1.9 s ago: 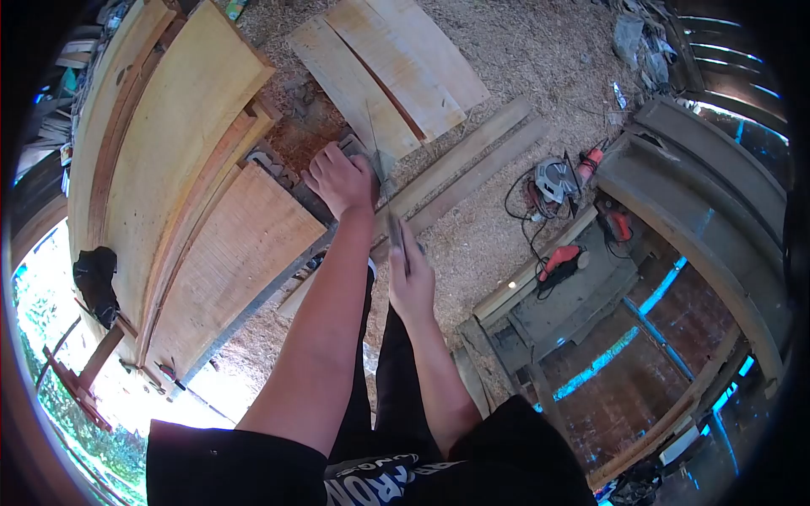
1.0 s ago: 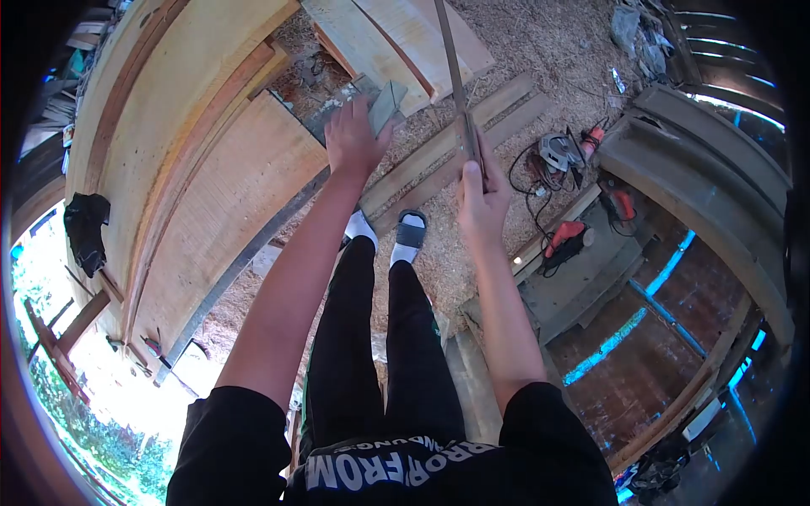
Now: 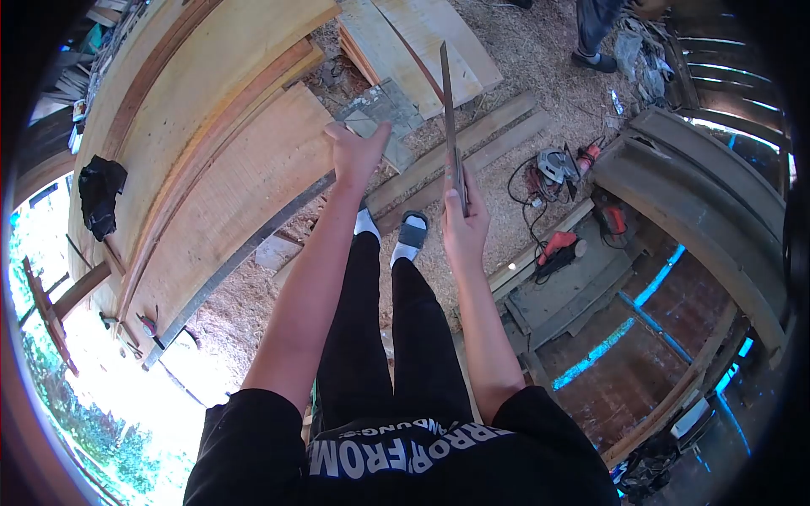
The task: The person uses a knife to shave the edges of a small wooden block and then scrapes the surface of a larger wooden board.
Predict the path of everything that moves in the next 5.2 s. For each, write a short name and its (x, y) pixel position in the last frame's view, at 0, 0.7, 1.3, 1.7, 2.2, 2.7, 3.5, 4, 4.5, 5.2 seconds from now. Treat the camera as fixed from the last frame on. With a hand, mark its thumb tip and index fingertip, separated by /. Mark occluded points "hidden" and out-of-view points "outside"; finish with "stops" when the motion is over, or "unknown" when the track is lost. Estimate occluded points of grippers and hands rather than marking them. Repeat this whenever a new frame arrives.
hand saw with wooden handle: (452, 133) (451, 127) (451, 124) (447, 125) (443, 121) (443, 124) (426, 138) stops
small pale wooden block: (380, 140) (383, 118) (400, 111) (400, 107) (394, 114) (396, 103) stops
left hand: (389, 125)/(348, 133) (381, 116)/(340, 104) (400, 115)/(389, 106) (399, 121)/(388, 104) (382, 112)/(391, 104) (387, 96)/(397, 91) (387, 78)/(374, 70) (384, 78)/(377, 67) (372, 67)/(361, 62) (358, 68)/(355, 76)
right hand: (449, 192)/(460, 167) (452, 180)/(462, 157) (451, 175)/(462, 154) (449, 175)/(459, 157) (445, 171)/(453, 153) (445, 175)/(453, 156) (429, 196)/(445, 164) (431, 198)/(444, 168) (427, 208)/(448, 160) (429, 206)/(436, 211)

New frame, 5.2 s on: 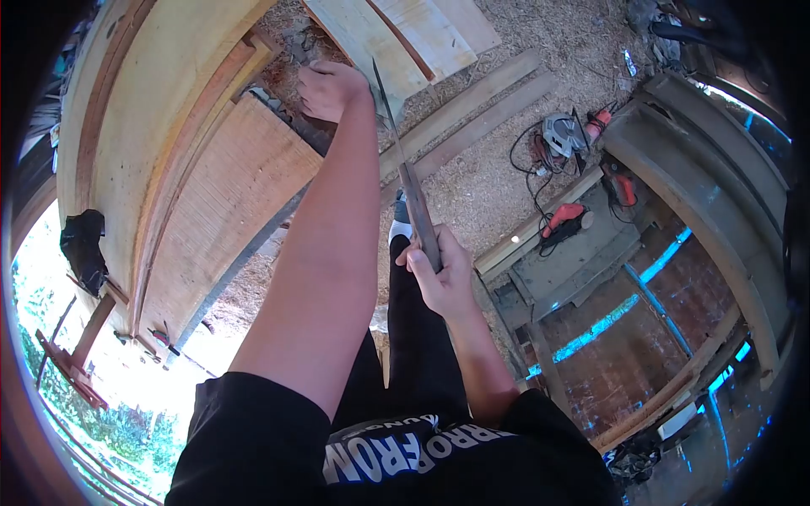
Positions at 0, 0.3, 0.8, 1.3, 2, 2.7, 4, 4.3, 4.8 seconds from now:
hand saw with wooden handle: (401, 158) (396, 139) (398, 146) (386, 90) (385, 99) (388, 95) (394, 148) (390, 131) (393, 139)
right hand: (408, 250)/(418, 252) (414, 224)/(418, 251) (420, 230)/(417, 268) (410, 160)/(406, 212) (412, 158)/(388, 177) (404, 160)/(394, 198) (414, 227)/(397, 263) (406, 196)/(390, 231) (414, 200)/(399, 237)

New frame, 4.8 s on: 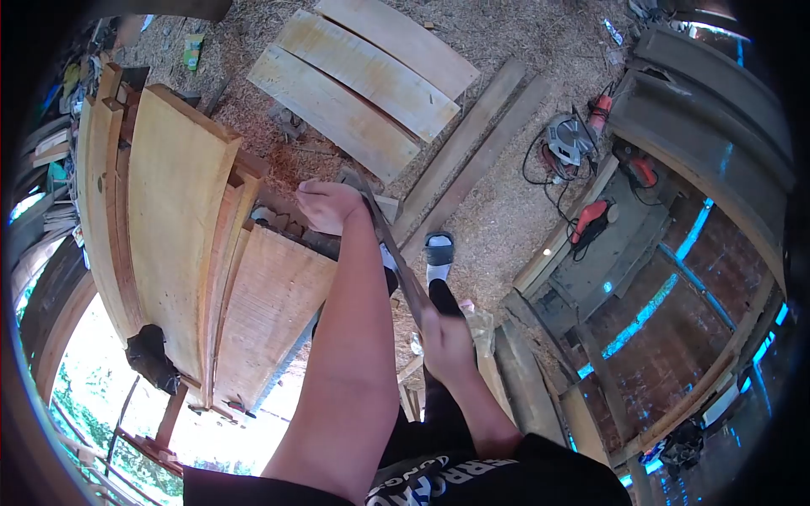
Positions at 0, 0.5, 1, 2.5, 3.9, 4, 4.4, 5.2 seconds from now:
hand saw with wooden handle: (395, 253) (378, 216) (400, 267) (394, 256) (401, 265) (397, 256) (388, 244) (366, 213)
right hand: (424, 311)/(421, 335) (404, 279)/(402, 303) (427, 330)/(427, 352) (425, 314)/(417, 333) (432, 323)/(426, 345) (425, 315)/(421, 338) (413, 311)/(411, 329) (403, 255)/(401, 295)

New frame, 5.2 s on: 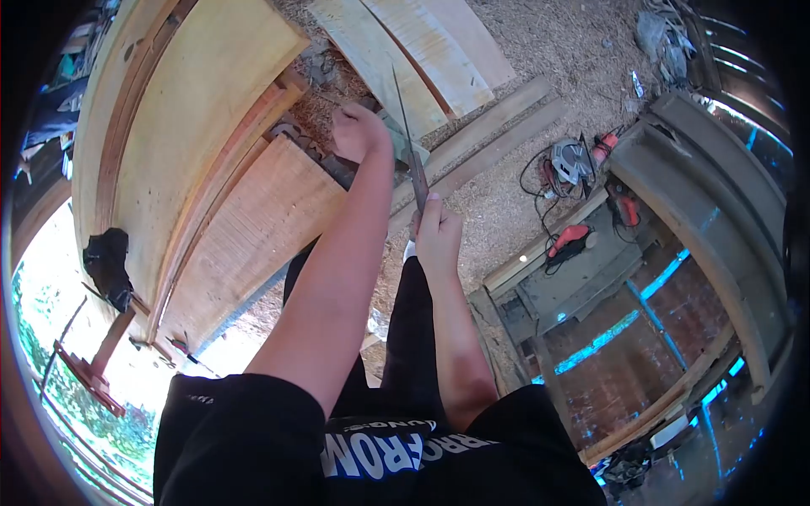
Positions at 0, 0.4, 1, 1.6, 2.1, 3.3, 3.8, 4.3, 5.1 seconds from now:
hand saw with wooden handle: (410, 145) (409, 152) (456, 79) (431, 186) (455, 194) (412, 187) (411, 179) (476, 130) (438, 98)
small pale wooden block: (396, 143) (400, 152) (397, 147) (386, 143) (396, 141) (421, 136) (426, 150) (411, 152) (396, 150)
left hand: (344, 108)/(347, 114) (353, 103)/(355, 109) (353, 103)/(353, 108) (372, 121)/(351, 106) (384, 157)/(388, 132) (381, 151)/(373, 150) (387, 128)/(387, 120) (389, 130)/(393, 124) (369, 106)/(367, 108)
right hand: (434, 192)/(418, 233) (436, 178)/(415, 210) (477, 131)/(449, 152) (443, 250)/(430, 268) (463, 260)/(448, 278) (424, 255)/(411, 275) (423, 247)/(414, 263) (432, 181)/(452, 187) (403, 169)/(425, 168)

